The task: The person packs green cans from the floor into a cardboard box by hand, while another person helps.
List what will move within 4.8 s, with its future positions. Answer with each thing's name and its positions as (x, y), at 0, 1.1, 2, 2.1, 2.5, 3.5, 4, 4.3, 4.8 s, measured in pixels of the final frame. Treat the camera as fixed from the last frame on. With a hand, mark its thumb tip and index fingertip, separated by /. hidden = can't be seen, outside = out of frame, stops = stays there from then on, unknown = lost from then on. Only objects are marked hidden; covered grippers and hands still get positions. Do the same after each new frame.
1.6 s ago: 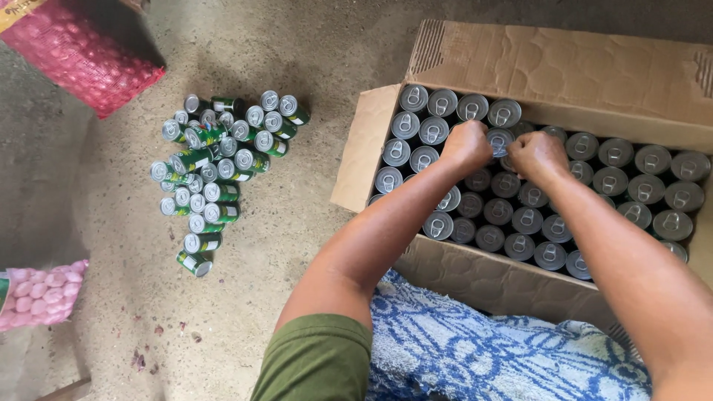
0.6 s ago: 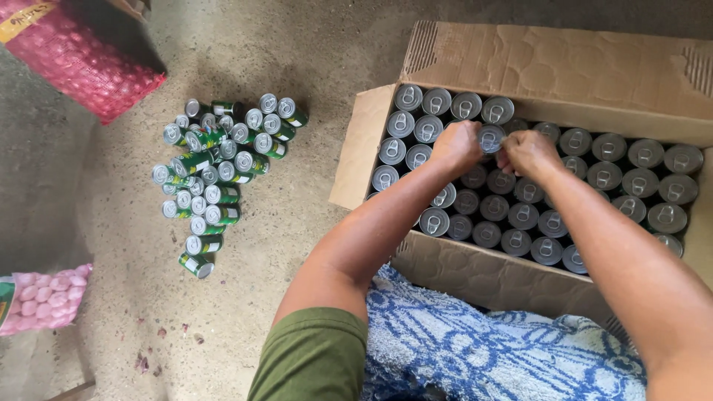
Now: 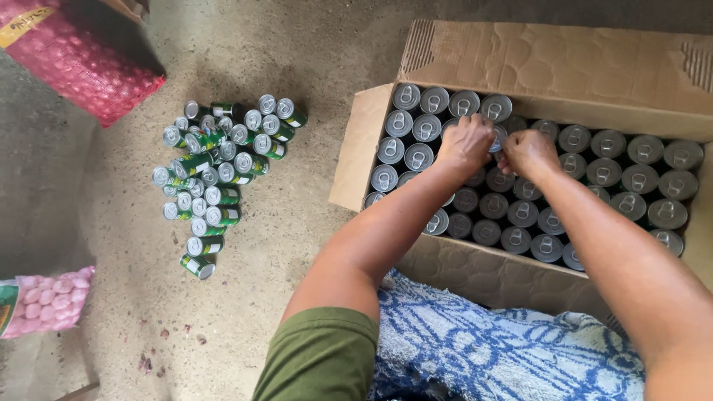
left hand: (485, 157)/(483, 134) (480, 146)/(481, 128) (481, 157)/(479, 127) (481, 150)/(477, 125) (471, 132)/(476, 124) (469, 147)/(466, 112) (464, 140)/(464, 112) (478, 151)/(469, 114) (484, 146)/(485, 123)
right hand: (505, 139)/(502, 159) (503, 138)/(500, 155) (522, 113)/(519, 115) (523, 122)/(519, 126) (513, 137)/(503, 140) (508, 130)/(499, 141) (501, 134)/(498, 141) (502, 128)/(500, 131) (511, 129)/(505, 133)

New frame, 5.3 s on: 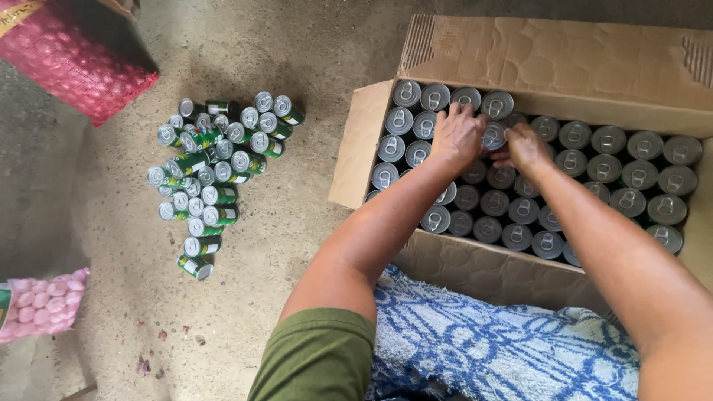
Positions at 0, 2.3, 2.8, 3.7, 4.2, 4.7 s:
green can with silver pull-tab lid: (492, 136) hidden hidden (516, 178) hidden hidden
green can with silver pull-tab lid: (195, 266) (195, 266) (202, 267) (318, 215) (486, 226) (590, 162)
left hand: (484, 147)/(485, 122) (217, 276)/(205, 288) (215, 266)/(210, 279) (313, 248)/(324, 230) (455, 250)/(463, 194) (570, 163)/(572, 131)

